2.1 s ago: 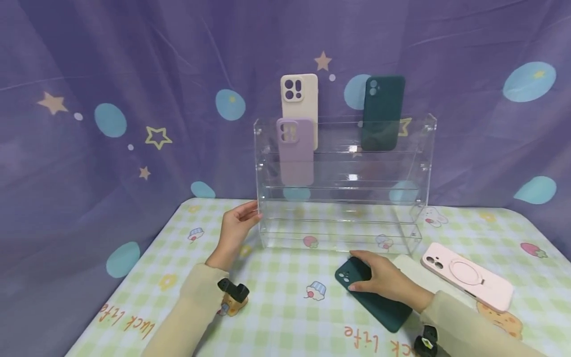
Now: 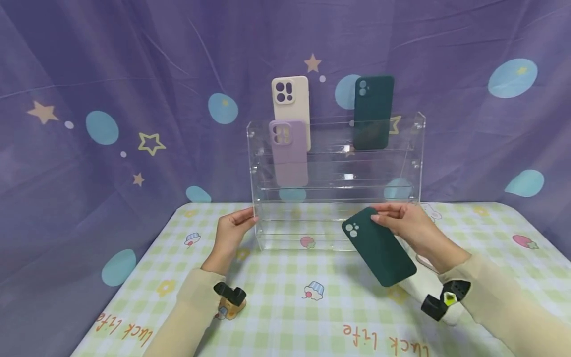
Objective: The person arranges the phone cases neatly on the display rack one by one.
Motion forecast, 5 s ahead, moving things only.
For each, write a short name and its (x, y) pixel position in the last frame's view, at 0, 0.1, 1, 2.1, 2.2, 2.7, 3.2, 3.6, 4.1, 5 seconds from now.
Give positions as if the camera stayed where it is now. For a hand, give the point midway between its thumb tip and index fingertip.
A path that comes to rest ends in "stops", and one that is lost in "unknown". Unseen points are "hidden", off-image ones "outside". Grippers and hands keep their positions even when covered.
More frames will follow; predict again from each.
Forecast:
dark green phone case: (379, 246) (380, 229) (379, 117) (375, 151) stops
right hand: (364, 211) (368, 195) (394, 86) (383, 121) (384, 122) (386, 131) (392, 138) (400, 180) (394, 244) (383, 266)

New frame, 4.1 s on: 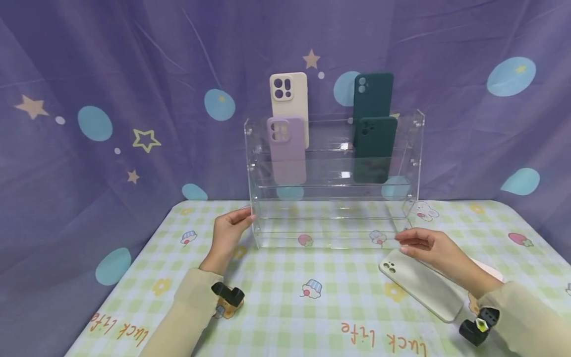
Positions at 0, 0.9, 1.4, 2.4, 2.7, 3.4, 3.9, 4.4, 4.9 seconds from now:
off-white phone case: (422, 285) (422, 285) (418, 287) (383, 244) (345, 194) (292, 161) (285, 178) (286, 185) (286, 188)
right hand: (392, 241) (380, 263) (380, 264) (360, 216) (341, 164) (301, 136) (291, 152) (290, 161) (291, 164)

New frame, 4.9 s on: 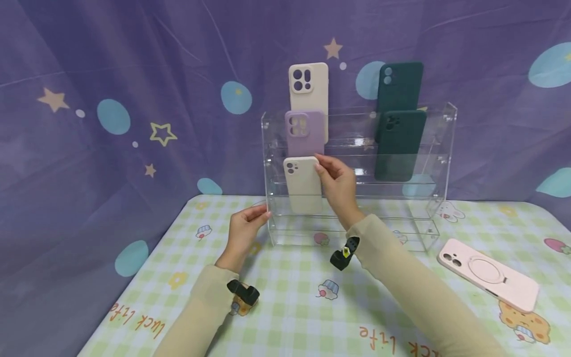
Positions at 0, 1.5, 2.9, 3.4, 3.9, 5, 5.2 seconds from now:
pink phone case with ring stand: (488, 274) (488, 274) (488, 274) (488, 276) (490, 278) (491, 267) (473, 246)
right hand: (309, 160) (329, 169) (443, 248) (444, 250) (447, 249) (461, 216) (454, 197)

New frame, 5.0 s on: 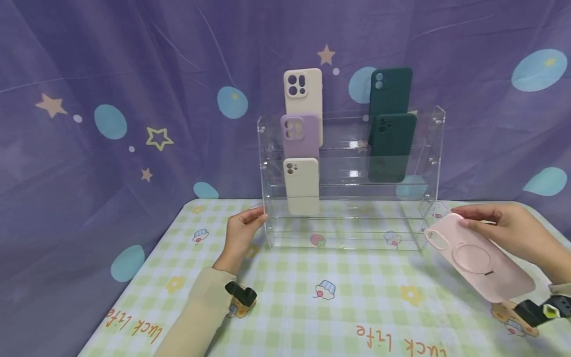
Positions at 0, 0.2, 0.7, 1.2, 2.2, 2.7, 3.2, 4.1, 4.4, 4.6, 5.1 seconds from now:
pink phone case with ring stand: (477, 259) (460, 239) (408, 180) (396, 156) (390, 177) (388, 185) stops
right hand: (451, 215) (445, 196) (416, 144) (408, 126) (402, 151) (398, 161) (401, 157) stops

